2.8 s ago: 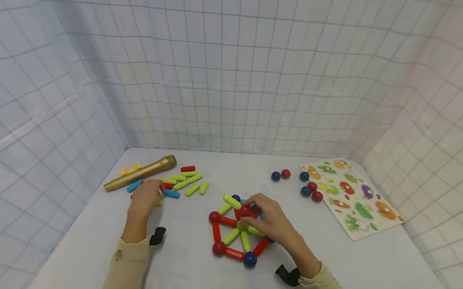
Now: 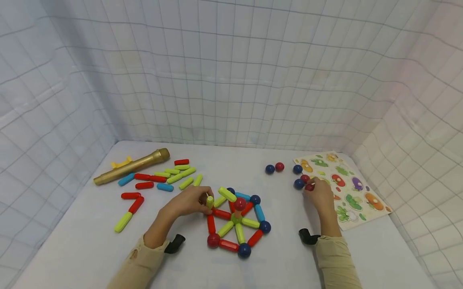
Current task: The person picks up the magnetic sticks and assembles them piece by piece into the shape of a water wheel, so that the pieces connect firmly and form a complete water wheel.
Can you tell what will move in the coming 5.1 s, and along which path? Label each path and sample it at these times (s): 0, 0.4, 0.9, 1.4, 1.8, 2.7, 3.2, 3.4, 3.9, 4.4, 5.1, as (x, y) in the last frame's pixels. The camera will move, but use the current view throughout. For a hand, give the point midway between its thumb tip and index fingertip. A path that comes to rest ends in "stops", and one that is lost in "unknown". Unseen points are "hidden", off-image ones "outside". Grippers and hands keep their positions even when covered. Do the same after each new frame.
lime green magnetic stick: (227, 194) (227, 194) (227, 194) hidden hidden (229, 192) (240, 187) stops
lime green magnetic stick: (210, 201) (210, 201) (210, 201) (209, 202) (209, 203) (216, 193) (236, 183) hidden hidden hidden hidden
red magnetic ball: (310, 186) (281, 173) (217, 179) (207, 189) (206, 195) (218, 184) (240, 177) stops
lime green magnetic stick: (186, 183) (186, 183) (186, 183) (186, 183) (186, 183) (186, 183) (186, 183) (187, 181) (189, 177) (223, 192) (229, 196)
left hand: (204, 207) (205, 206) (204, 207) (205, 205) (207, 203) (209, 199) (222, 185) (198, 178) (187, 180) (215, 191) (220, 194)
right hand: (299, 188) (272, 173) (210, 182) (200, 191) (199, 197) (233, 205) stops

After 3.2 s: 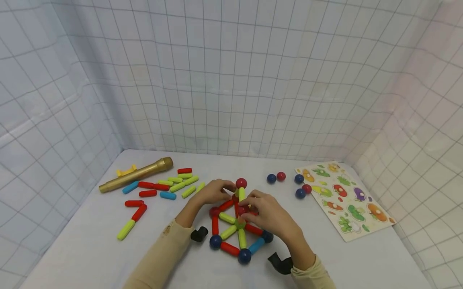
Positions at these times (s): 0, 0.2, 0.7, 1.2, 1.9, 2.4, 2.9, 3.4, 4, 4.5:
lime green magnetic stick: (189, 192) (190, 190) (192, 184) (225, 198) (231, 203) stops
lime green magnetic stick: (200, 187) (200, 187) (200, 187) (200, 187) (200, 187) (203, 189) (208, 191) (214, 203) stops
left hand: (224, 192) (200, 186) (189, 187) (217, 198) (221, 201) (195, 188) (202, 193) (210, 204) (213, 205) (211, 208)
right hand: (232, 213) (233, 213) (232, 213) (233, 211) (233, 211) (233, 212) (233, 212) (230, 209) (229, 209) (246, 188)

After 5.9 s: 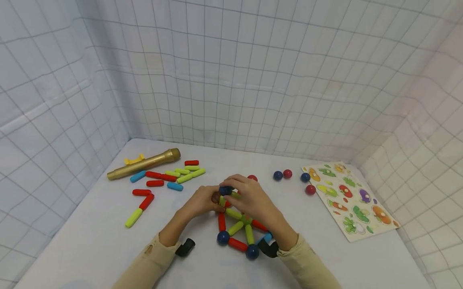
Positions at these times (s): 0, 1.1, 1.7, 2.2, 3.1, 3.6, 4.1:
magnetic stick-and-ball wheel assembly: (247, 222) (246, 220) (245, 212) stops
red magnetic ball: (252, 178) (252, 178) (276, 188) stops
lime green magnetic stick: (239, 199) (239, 199) (247, 185) stops
lime green magnetic stick: (222, 201) (221, 201) (241, 182) hidden hidden hidden hidden
dark blue magnetic ball: (226, 190) (222, 192) (244, 174) stops
lime green magnetic stick: (184, 178) (184, 178) (184, 178) (191, 175) (216, 185) (238, 192) (237, 190)
left hand: (219, 202) (215, 203) (230, 183) (185, 174) (210, 181) (229, 192) (199, 175)
right hand: (215, 193) (242, 207) (239, 201) stops

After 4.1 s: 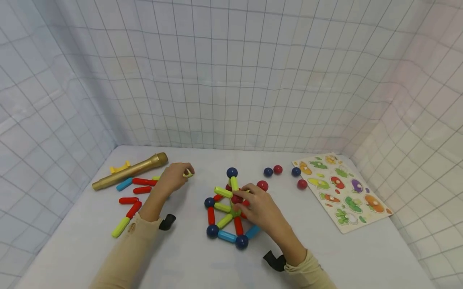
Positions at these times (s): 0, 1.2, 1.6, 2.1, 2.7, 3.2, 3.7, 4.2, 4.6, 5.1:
lime green magnetic stick: (188, 174) (213, 195) (212, 195) stops
red magnetic ball: (302, 184) (302, 184) (302, 184) (289, 177) (274, 170) (210, 179) (207, 189) stops
left hand: (187, 178) (205, 197) (206, 196) (206, 199) stops
right hand: (227, 201) (224, 197) (224, 196) (279, 175) (262, 171) (201, 183) (197, 191) (226, 198) (227, 202) (222, 208)

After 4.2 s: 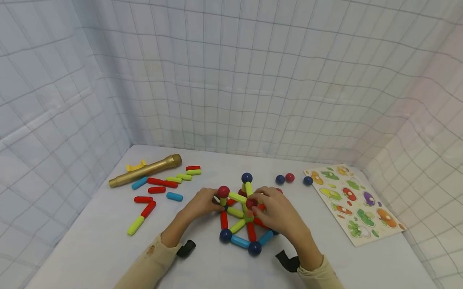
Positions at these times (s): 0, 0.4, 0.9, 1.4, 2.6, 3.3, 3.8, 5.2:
light blue magnetic stick: (174, 197) (174, 197) (174, 197) (174, 197) (226, 201) (235, 208) stops
left hand: (217, 205) (215, 206) (215, 203) (207, 198) (216, 202) (226, 210) (195, 205) (142, 217)
right hand: (242, 203) (242, 207) (237, 212) stops

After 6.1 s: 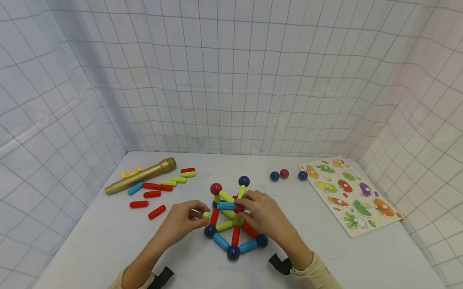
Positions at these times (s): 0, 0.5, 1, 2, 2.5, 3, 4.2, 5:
dark blue magnetic ball: (244, 181) (244, 181) (254, 184) stops
lime green magnetic stick: (217, 198) (217, 198) (225, 192) (224, 195) (224, 195) hidden hidden (224, 194)
red magnetic ball: (216, 189) (216, 189) (224, 184) stops
red magnetic ball: (284, 173) (284, 173) (284, 173) (287, 176) (265, 170) (215, 196) (204, 211) (207, 208)
right hand: (228, 210) (229, 210) (230, 209) (277, 176) (254, 172) (207, 199) (196, 212) (251, 214)

